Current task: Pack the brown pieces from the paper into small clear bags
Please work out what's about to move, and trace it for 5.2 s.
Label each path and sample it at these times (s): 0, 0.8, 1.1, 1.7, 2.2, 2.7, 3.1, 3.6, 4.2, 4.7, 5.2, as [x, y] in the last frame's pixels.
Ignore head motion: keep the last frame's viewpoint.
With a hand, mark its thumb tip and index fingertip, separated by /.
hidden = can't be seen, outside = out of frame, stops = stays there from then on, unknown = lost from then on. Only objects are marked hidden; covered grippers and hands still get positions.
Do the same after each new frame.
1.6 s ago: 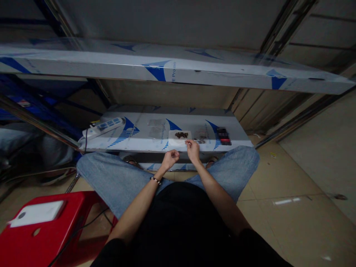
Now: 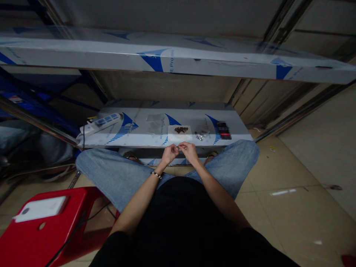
small brown piece: hidden hidden hidden hidden [187, 130] [182, 143] [181, 144] [180, 148] hidden hidden hidden
left hand: [178, 153]/[178, 151] [181, 151]/[180, 150] [178, 146]/[176, 146] [175, 145]/[174, 145] [176, 146]/[175, 146] [177, 146]/[177, 146] [180, 150]/[179, 150] [183, 155]/[183, 152] [182, 151]/[182, 150] [171, 144]/[171, 140] [174, 145]/[175, 143]
right hand: [179, 147]/[177, 147] [179, 145]/[178, 145] [188, 137]/[186, 137] unknown

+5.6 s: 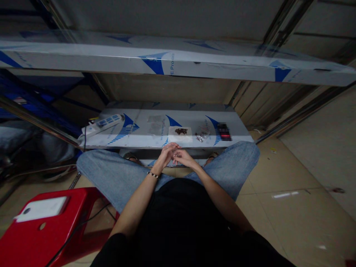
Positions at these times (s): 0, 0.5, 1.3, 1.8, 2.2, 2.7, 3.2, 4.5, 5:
small clear plastic bag: [174, 155] [175, 154] [176, 153] [175, 154] [178, 156] [179, 155] [181, 150] [178, 151] [177, 151]
small brown piece: hidden hidden hidden [186, 132] [180, 147] [180, 148] hidden hidden hidden
left hand: [176, 147]/[178, 147] [174, 146]/[175, 145] [174, 144]/[177, 144] [176, 146]/[177, 147] [184, 157]/[182, 155] [183, 153]/[183, 153] [185, 157]/[186, 156] [175, 145]/[176, 147] [175, 145]/[174, 147]
right hand: [172, 158]/[174, 159] [176, 148]/[174, 152] [188, 132]/[186, 132] [188, 133]/[188, 132] [181, 147]/[181, 148] [180, 148]/[179, 149] [186, 143]/[187, 144] [182, 145]/[182, 147] [180, 145]/[180, 148]

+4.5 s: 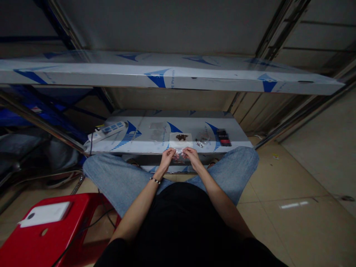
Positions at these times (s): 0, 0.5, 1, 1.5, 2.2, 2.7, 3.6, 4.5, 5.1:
small clear plastic bag: [179, 156] [178, 156] [179, 157] [179, 156] [180, 155] [177, 158] [199, 141] stops
left hand: [176, 150]/[177, 153] [176, 150]/[175, 152] [180, 152]/[179, 156] [181, 152]/[180, 156] [178, 151]/[179, 154] [176, 151]/[175, 154] [166, 144]/[169, 146] [153, 133]/[153, 129] [156, 138]/[155, 138]
right hand: [183, 150]/[183, 152] [181, 151]/[180, 153] [180, 151]/[180, 155] [179, 151]/[181, 156] [183, 148]/[180, 152] [176, 155]/[173, 155] [198, 144]/[202, 140] [178, 162]/[177, 153] [178, 162]/[175, 156]

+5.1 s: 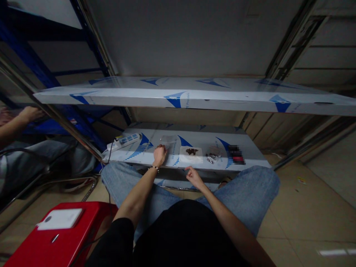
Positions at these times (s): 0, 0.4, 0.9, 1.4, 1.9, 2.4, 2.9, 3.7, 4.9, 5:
small clear plastic bag: hidden [166, 151] [164, 151] [185, 160] [190, 163] [191, 164] [188, 167] [186, 174] [188, 171] [188, 171]
left hand: [167, 150]/[166, 150] [172, 155]/[166, 154] [167, 149]/[162, 152] [188, 156]/[187, 163] [188, 161]/[188, 164] [189, 164]/[189, 165] [187, 164]/[187, 165] [186, 179]/[190, 178] [189, 174]/[191, 172] [189, 174]/[191, 172]
right hand: [188, 177]/[185, 170] [188, 178]/[185, 174] [189, 178]/[185, 176] [196, 163]/[197, 156] [192, 163]/[194, 160] [193, 164]/[194, 161] [192, 164]/[193, 165] [188, 182]/[184, 183] [197, 153]/[196, 152] [197, 153]/[196, 152]

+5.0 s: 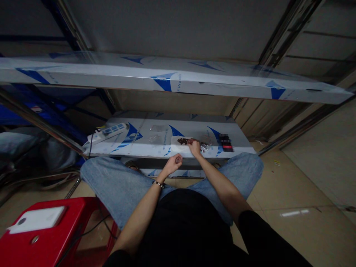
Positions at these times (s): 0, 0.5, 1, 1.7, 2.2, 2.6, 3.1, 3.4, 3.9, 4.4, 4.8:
small brown piece: hidden [186, 142] [185, 154] [180, 157] hidden hidden hidden hidden hidden hidden hidden
small brown piece: hidden hidden hidden hidden hidden [189, 141] [185, 152] [182, 154] hidden hidden hidden
left hand: [181, 164]/[182, 162] [181, 154]/[179, 155] [183, 161]/[182, 161] [183, 163]/[182, 162] [181, 161]/[183, 158] [180, 154]/[181, 156] [182, 155]/[184, 156] [185, 161]/[184, 159] [183, 158]/[184, 156] [180, 155]/[181, 154] [178, 155]/[181, 153]
right hand: [189, 144]/[187, 142] [188, 143]/[187, 143] [186, 153]/[185, 153] [179, 158]/[181, 159] [191, 143]/[187, 141] [190, 142]/[188, 142] [187, 152]/[184, 153] [183, 155]/[181, 154] [187, 149]/[185, 150] [188, 145]/[186, 143] [187, 144]/[186, 144]

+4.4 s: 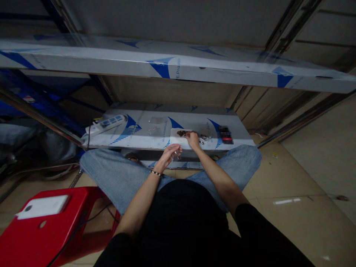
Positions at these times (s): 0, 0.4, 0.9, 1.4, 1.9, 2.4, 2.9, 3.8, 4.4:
small brown piece: hidden [184, 135] [185, 141] [181, 149] hidden hidden hidden hidden hidden
small brown piece: hidden hidden hidden hidden hidden hidden [184, 135] [180, 152] hidden
left hand: [179, 147]/[180, 146] [177, 147]/[180, 145] [183, 151]/[183, 150] [186, 155]/[185, 155] [185, 151]/[185, 152] [180, 147]/[180, 149] [181, 148]/[181, 149] [186, 156]/[185, 157] [178, 145]/[180, 144]
right hand: [187, 137]/[185, 135] [186, 136]/[185, 136] [184, 141]/[186, 140] [179, 148]/[180, 149] [187, 142]/[184, 145] [186, 137]/[184, 135] [187, 136]/[185, 135] [179, 151]/[180, 152] [185, 143]/[184, 144]

